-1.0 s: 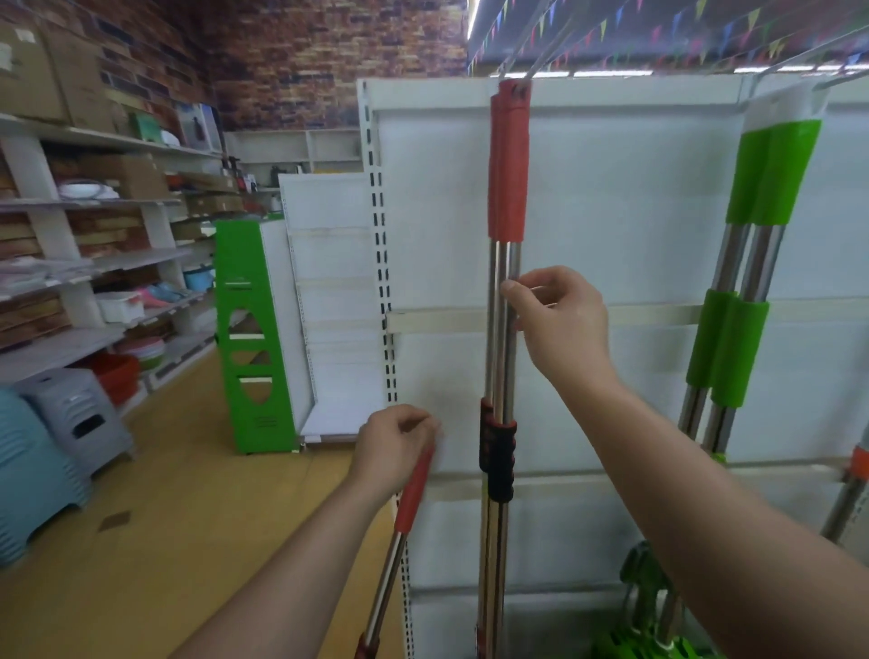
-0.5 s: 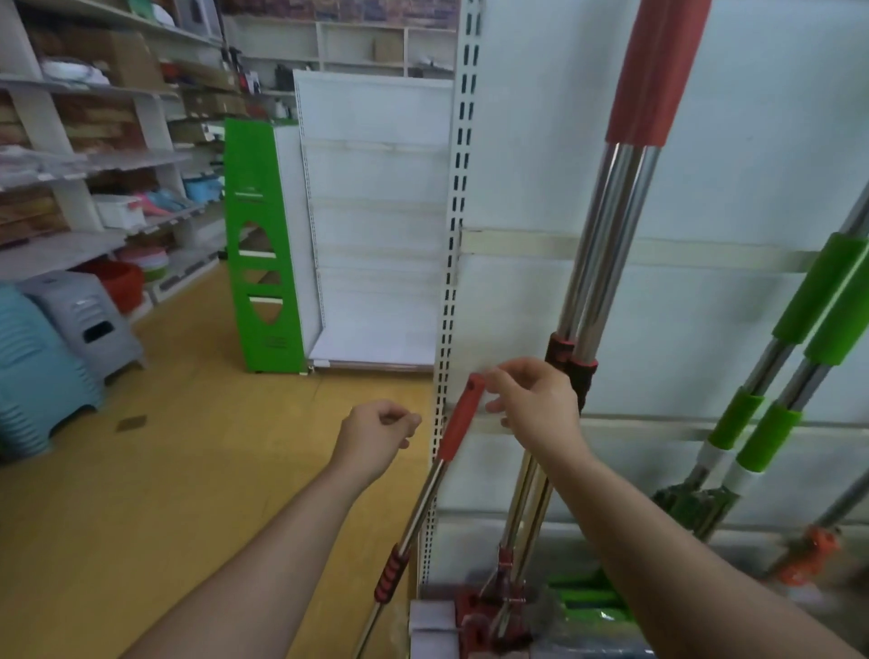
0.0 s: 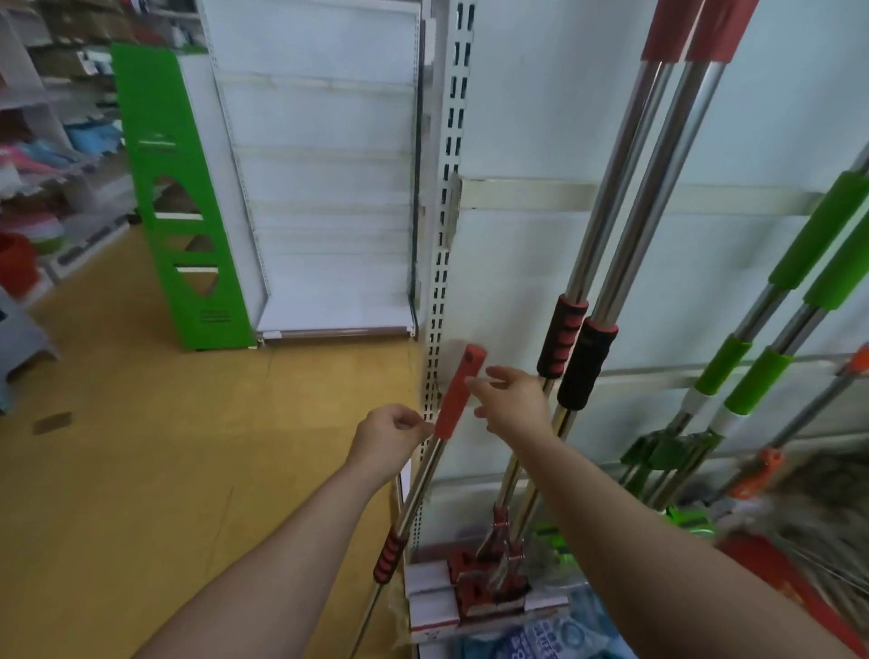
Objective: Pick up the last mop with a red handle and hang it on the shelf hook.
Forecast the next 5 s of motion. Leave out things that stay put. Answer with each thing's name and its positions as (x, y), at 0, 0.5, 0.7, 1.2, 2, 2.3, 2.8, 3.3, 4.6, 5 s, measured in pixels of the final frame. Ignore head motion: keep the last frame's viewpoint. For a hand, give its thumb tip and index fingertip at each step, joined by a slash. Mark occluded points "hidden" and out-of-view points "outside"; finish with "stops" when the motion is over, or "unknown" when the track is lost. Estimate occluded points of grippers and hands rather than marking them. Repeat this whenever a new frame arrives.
mop with red handle and red-black ribbed grip: (411, 500) (400, 505) (395, 506) (372, 523) (352, 556) (351, 557) (391, 562) (537, 571) outside outside
left hand: (433, 421)/(426, 425) (438, 442)/(434, 434) (433, 446)/(433, 437) (409, 471)/(412, 464) (382, 501)/(383, 500) (383, 486)/(380, 487) (427, 469)/(399, 458) (553, 439)/(485, 436) outside outside
right hand: (468, 373)/(489, 365) (447, 372)/(457, 371) (438, 376)/(450, 373) (403, 398)/(408, 408) (365, 412)/(380, 404) (356, 380)/(369, 377) (398, 295)/(409, 308) (555, 181)/(539, 196) unknown

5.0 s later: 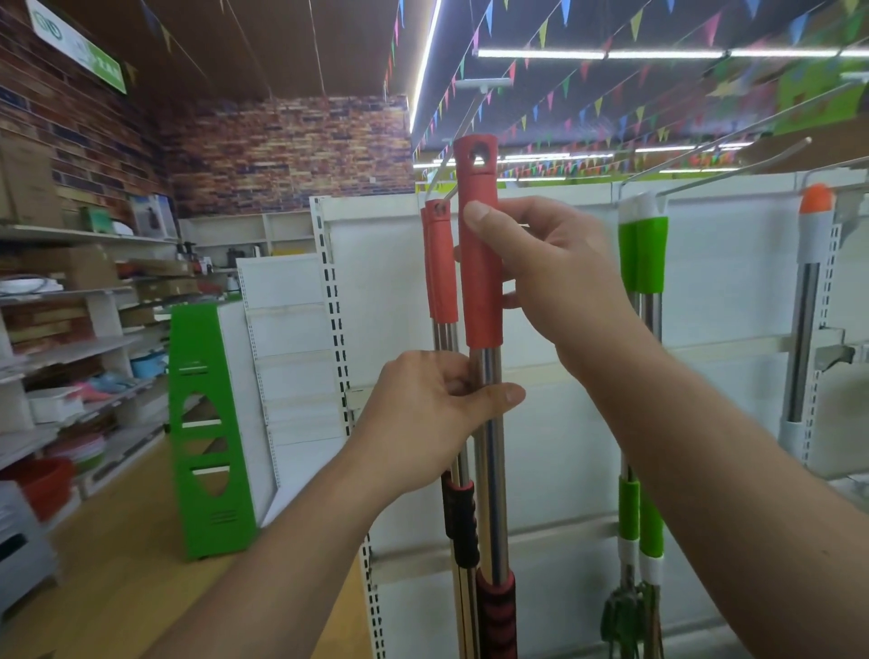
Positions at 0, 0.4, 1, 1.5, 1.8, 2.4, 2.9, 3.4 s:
mop with red handle and red-black ribbed grip: (493, 462) (483, 452) (470, 428) (463, 416) (463, 415) (460, 429) (464, 439) (464, 444)
left hand: (521, 385)/(501, 398) (505, 378)/(469, 401) (486, 357)/(454, 383) (477, 350)/(449, 373) (477, 349)/(450, 372) (474, 363)/(466, 377) (484, 436)/(465, 448) (476, 509)/(461, 503)
right hand: (478, 209)/(471, 222) (464, 230)/(455, 246) (451, 233)/(446, 245) (438, 234)/(445, 255) (438, 237)/(450, 258) (441, 304)/(455, 307) (454, 379)/(465, 379) (475, 467)/(480, 470)

